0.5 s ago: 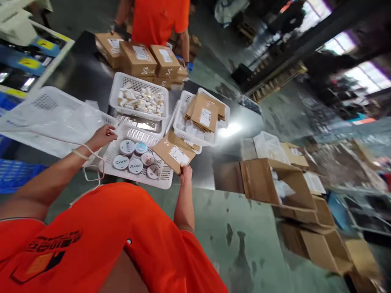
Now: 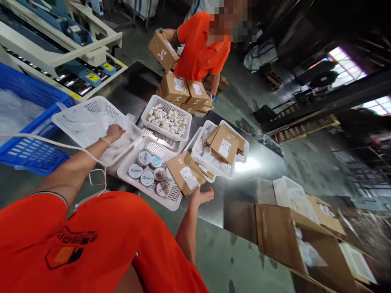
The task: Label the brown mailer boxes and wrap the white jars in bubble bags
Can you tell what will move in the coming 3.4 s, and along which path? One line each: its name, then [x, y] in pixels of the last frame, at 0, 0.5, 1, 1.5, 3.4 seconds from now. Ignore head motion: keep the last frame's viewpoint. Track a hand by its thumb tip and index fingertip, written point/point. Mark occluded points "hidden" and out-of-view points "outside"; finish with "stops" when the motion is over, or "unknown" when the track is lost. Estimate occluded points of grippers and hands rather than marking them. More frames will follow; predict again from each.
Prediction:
stacked round white jars: [147, 177] [147, 177] [147, 177] [147, 177] [153, 162]
clear bubble bag: [124, 130] [129, 142] [144, 151] [147, 149] [149, 161]
left hand: [124, 128]/[121, 129] [136, 140]/[131, 136] [144, 146]/[140, 144] [138, 142]/[137, 142] [142, 163]/[152, 155]
right hand: [198, 185]/[207, 185] [151, 157]/[157, 149] [145, 155]/[152, 160] [152, 158]/[158, 163] [148, 165]/[158, 159]

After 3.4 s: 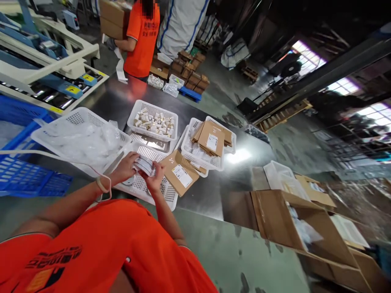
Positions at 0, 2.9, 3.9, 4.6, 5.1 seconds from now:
stacked round white jars: [144, 166] [144, 183] stops
clear bubble bag: [139, 165] [144, 185] stops
clear bubble bag: hidden hidden [126, 153] [118, 149] [120, 157]
left hand: [133, 168]/[142, 158] [110, 145]/[110, 143] [115, 152]/[124, 149] [103, 149]/[105, 147] [102, 151]/[110, 146]
right hand: [139, 169]/[148, 163] [146, 138]/[151, 150] [162, 197]/[159, 190] [135, 170]/[137, 170] [124, 179]/[131, 171]

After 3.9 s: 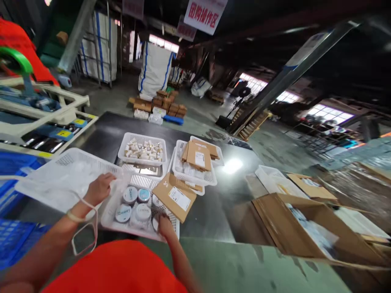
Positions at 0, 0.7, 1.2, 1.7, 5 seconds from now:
stacked round white jars: [123, 214] [123, 214] [120, 210] [125, 185] [134, 214]
clear bubble bag: [118, 184] [109, 181] [111, 190] [119, 190] [133, 216]
left hand: [106, 185]/[115, 181] [94, 185]/[96, 181] [92, 187]/[101, 180] [113, 190]/[118, 180] [112, 225]/[119, 221]
right hand: [162, 227]/[157, 219] [129, 201]/[131, 201] [118, 215]/[124, 204] [121, 189]/[129, 178] [148, 201]/[151, 195]

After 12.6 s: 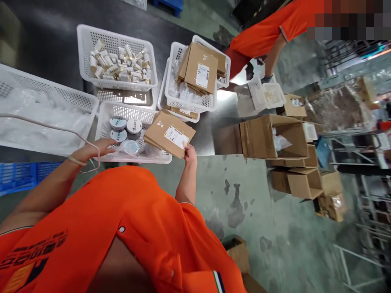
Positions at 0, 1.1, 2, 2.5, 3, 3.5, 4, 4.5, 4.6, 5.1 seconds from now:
stack of flat brown mailer boxes: [170, 133] [185, 131] [167, 128] stops
white jars with blue label: [118, 124] [118, 124] [119, 125] [166, 129] [215, 132] [202, 141] [201, 140] [193, 143] stops
clear bubble bag: hidden hidden hidden hidden hidden hidden hidden [78, 128] [81, 127] [77, 114]
right hand: [180, 140]/[181, 141] [189, 146]/[189, 144] [178, 136]/[180, 134] [173, 134]/[180, 128] [206, 134]/[216, 131] [196, 141]/[199, 138] [195, 142]/[205, 135] [138, 136]/[140, 126] [127, 137]/[126, 127] [101, 123]/[113, 113]

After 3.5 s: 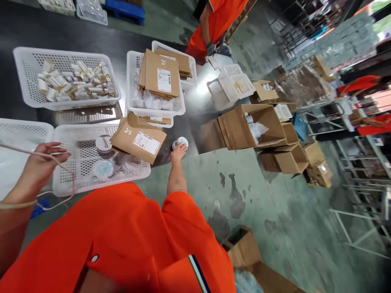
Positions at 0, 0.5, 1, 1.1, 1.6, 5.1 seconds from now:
white jars with blue label: [180, 145] [178, 145] [165, 152] stops
stacked round white jars: [104, 144] [104, 144] [104, 144] [104, 144] [104, 144] [58, 141]
clear bubble bag: hidden hidden [30, 163] [34, 161] [14, 152] [42, 155]
left hand: [70, 154]/[61, 146] [67, 154]/[55, 147] [22, 163]/[9, 162] [39, 167]/[32, 168] [4, 165]/outside [35, 170]/[32, 147]
right hand: [176, 145]/[178, 142] [173, 147]/[182, 138] [105, 157]/[105, 146] [92, 161]/[88, 150] [49, 156]/[69, 139] [59, 146]/[75, 133]

